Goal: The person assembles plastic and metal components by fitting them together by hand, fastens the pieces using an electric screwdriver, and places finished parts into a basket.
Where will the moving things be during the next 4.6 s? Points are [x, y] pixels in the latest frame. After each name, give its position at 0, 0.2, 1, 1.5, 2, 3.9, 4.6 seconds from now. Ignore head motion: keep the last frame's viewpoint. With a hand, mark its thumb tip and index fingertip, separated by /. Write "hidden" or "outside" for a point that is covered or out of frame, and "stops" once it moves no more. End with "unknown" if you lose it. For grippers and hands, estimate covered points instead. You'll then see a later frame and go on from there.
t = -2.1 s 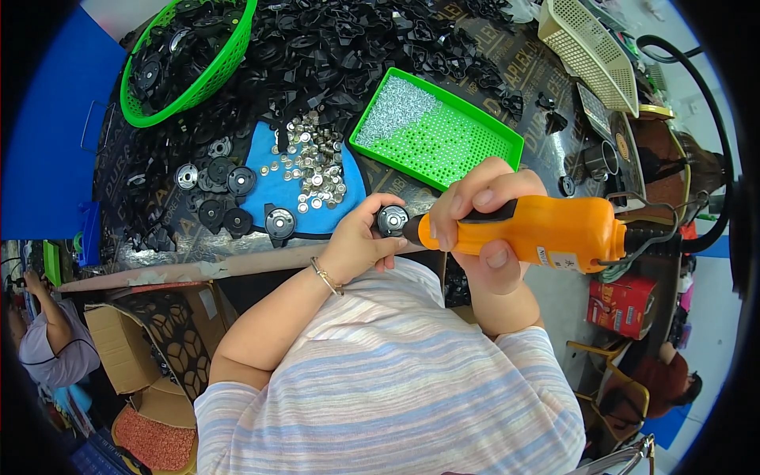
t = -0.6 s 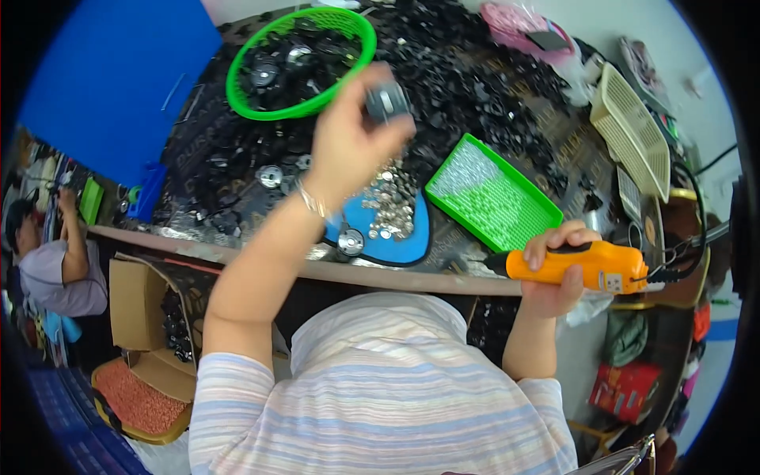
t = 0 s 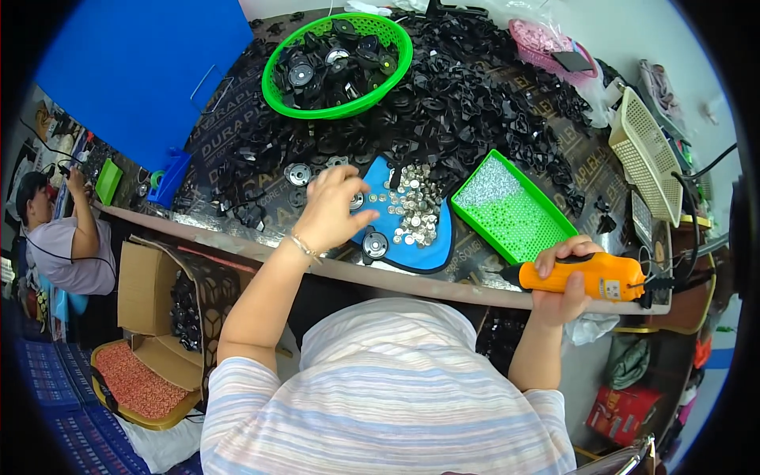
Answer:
orange electric screwdriver: [578, 275] [584, 278] [588, 242] [586, 238] [588, 233] [575, 280] [577, 261]
black plastic and metal disc: [375, 245] [377, 246] [453, 276] [469, 273] [466, 274] stops
left hand: [371, 216]/[364, 192] [377, 252]/[364, 227] [460, 278]/[452, 270] [476, 277]/[472, 266] [472, 278]/[468, 266] stops
right hand: [577, 274]/[580, 248] [585, 275]/[589, 249] [570, 227]/[582, 218] [570, 220]/[582, 211] [570, 214]/[583, 208] [550, 289]/[560, 256] [565, 294]/[555, 250]

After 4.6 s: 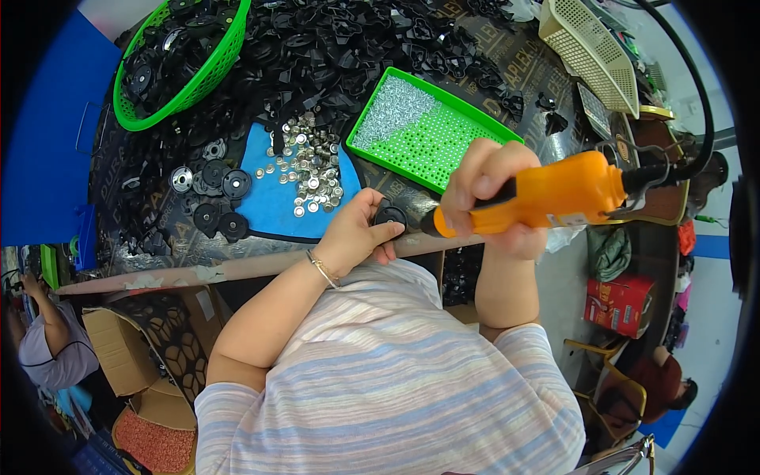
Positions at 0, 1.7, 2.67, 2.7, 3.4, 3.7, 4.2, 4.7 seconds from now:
orange electric screwdriver: [528, 198] [524, 137] [536, 143] [541, 148] [503, 208] [511, 203] [536, 153] [526, 142]
left hand: [401, 227]/[392, 210] [393, 225]/[393, 201] [394, 226]/[393, 201] [394, 225]/[393, 202] [396, 225]/[393, 203] [394, 225]/[393, 202] [397, 231]/[397, 204] [396, 246]/[397, 202]
right hand: [519, 252]/[491, 186] [488, 120]/[501, 105] [506, 125]/[516, 107] [517, 131]/[525, 111] [442, 224]/[448, 174] [466, 224]/[465, 166] [499, 135]/[517, 117] [492, 127]/[507, 112]

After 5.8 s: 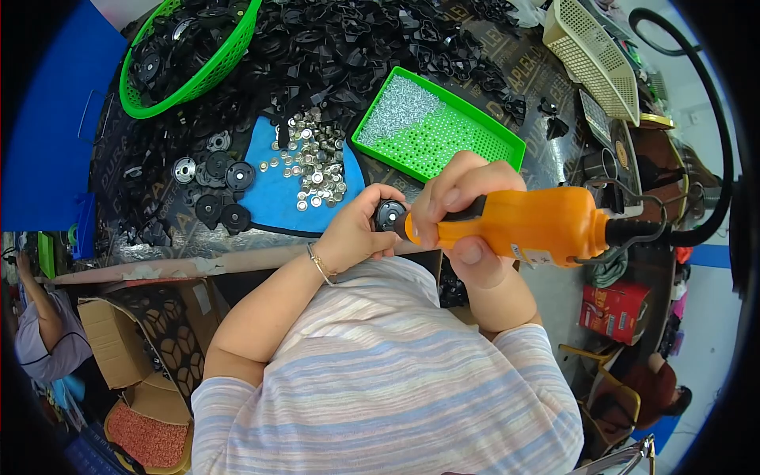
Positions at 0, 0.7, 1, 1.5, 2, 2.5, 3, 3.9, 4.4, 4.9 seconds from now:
orange electric screwdriver: [508, 224] [550, 197] [521, 182] [511, 191] [546, 207] [540, 180] [538, 216] [567, 161] [551, 146] [543, 141]
black plastic and metal disc: [391, 217] [377, 192] outside hidden hidden hidden hidden hidden hidden hidden
black plastic and metal disc: [240, 176] [240, 176] [240, 176] [240, 176] [240, 176] [240, 176] [240, 176] [247, 171] [311, 187] [398, 218]
left hand: [399, 241]/[402, 201] [387, 213]/[383, 168] [221, 6]/outside [377, 208]/[388, 163] [373, 247]/[389, 220] [367, 247]/[371, 225] [335, 224]/[322, 208] [254, 186]/[241, 164] [313, 190]/[297, 175] [402, 226]/[399, 217]
right hand: [453, 257]/[450, 198] [540, 214]/[527, 163] [494, 181]/[504, 156] [476, 183]/[506, 162] [512, 202]/[535, 168] [509, 185]/[519, 147] [517, 217]/[522, 184] [547, 151]/[558, 131] [522, 135]/[532, 119] [513, 130]/[524, 115]

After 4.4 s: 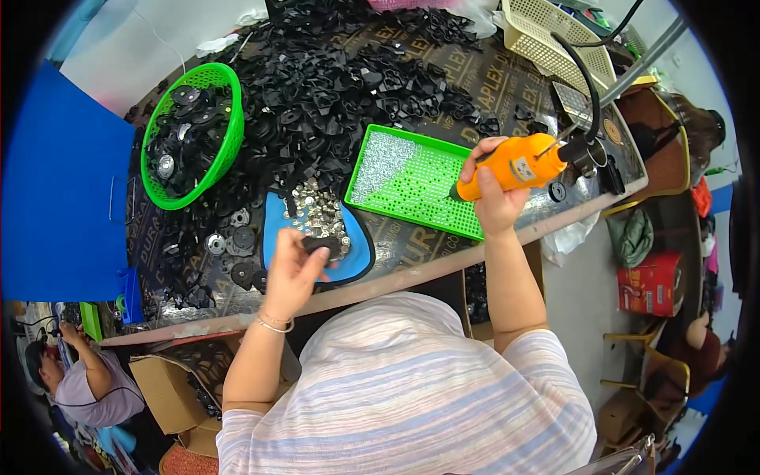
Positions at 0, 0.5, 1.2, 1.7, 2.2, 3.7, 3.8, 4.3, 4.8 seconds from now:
orange electric screwdriver: [511, 167] [504, 164] [520, 172] [485, 225] [482, 216] [483, 224] [479, 227] [466, 224] [517, 184]
black plastic and metal disc: [321, 248] [398, 259] [398, 252] stops
left hand: [324, 249]/[309, 239] [404, 265]/[401, 257] [406, 253]/[401, 249] [406, 254]/[402, 249] [408, 254]/[403, 251] [411, 257]/[406, 253] [412, 256]/[406, 253] [412, 254]/[408, 253] [407, 258]/[409, 237]
right hand: [481, 166]/[489, 147] [474, 163]/[482, 145] [488, 172]/[495, 148] [435, 246]/[441, 208] [435, 242]/[435, 211] [453, 241]/[447, 201] [441, 246]/[437, 206] [420, 249]/[418, 214] [477, 193]/[484, 169]

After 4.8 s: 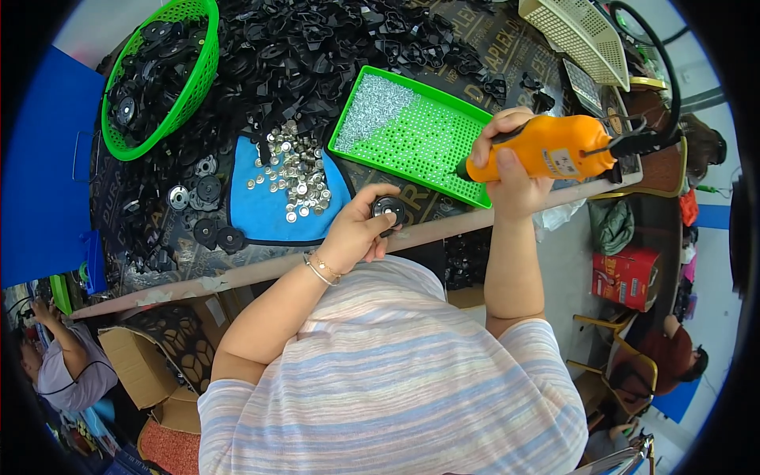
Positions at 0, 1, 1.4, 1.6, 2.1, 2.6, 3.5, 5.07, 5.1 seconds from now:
orange electric screwdriver: [540, 151] [536, 202] [489, 219] [483, 213] [539, 188] [525, 160] [536, 157] [512, 202] [513, 202]
black plastic and metal disc: [388, 213] [391, 210] [391, 211] [390, 210] [292, 113] [184, 48] stops
black plastic and metal disc: [230, 240] [230, 240] [230, 240] [230, 240] [219, 245] [210, 249] [388, 221] [394, 211] [394, 211]
left hand: [393, 217]/[396, 195] [401, 233]/[402, 196] [399, 234]/[400, 197] [400, 231]/[400, 195] [305, 141]/[288, 92] [234, 232]/[212, 208] [389, 225]/[388, 218] [397, 211]/[396, 210] [398, 211]/[396, 209]
right hand: [494, 153]/[503, 127] [525, 218]/[503, 170] [424, 243]/[427, 196] [423, 243]/[421, 197] [532, 201]/[519, 154] [524, 164]/[510, 128] [502, 147]/[515, 128] [466, 217]/[463, 176] [463, 217]/[461, 175]

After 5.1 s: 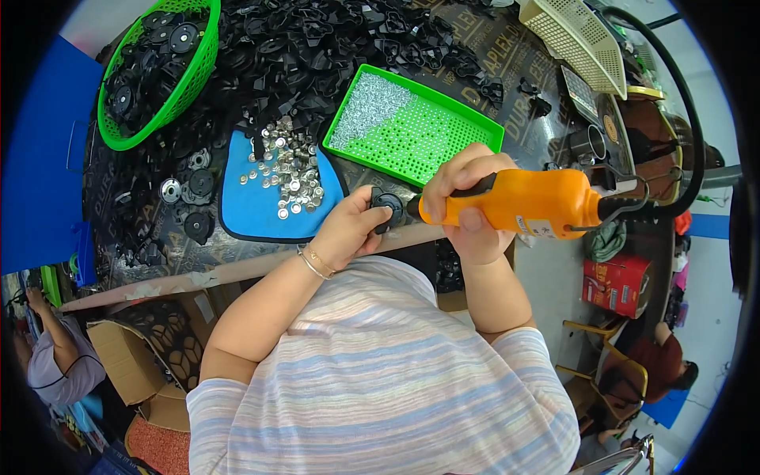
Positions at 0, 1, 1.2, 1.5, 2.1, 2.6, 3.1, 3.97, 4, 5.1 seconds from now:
orange electric screwdriver: [508, 203] [526, 162] [536, 165] [522, 204] [513, 199] [515, 201] [528, 218] [517, 210] [516, 210] [484, 216]
black plastic and metal disc: [387, 210] [389, 216] [388, 215] [389, 214] [389, 212] [384, 222] [384, 222] [385, 226] [384, 226] [381, 217]
right hand: [457, 217]/[456, 174] [488, 157]/[498, 136] [511, 165]/[512, 138] [500, 216]/[492, 166] [479, 213]/[474, 169] [495, 222]/[484, 166] [511, 236]/[509, 181] [500, 229]/[496, 173] [500, 230]/[495, 174] [436, 233]/[439, 181]

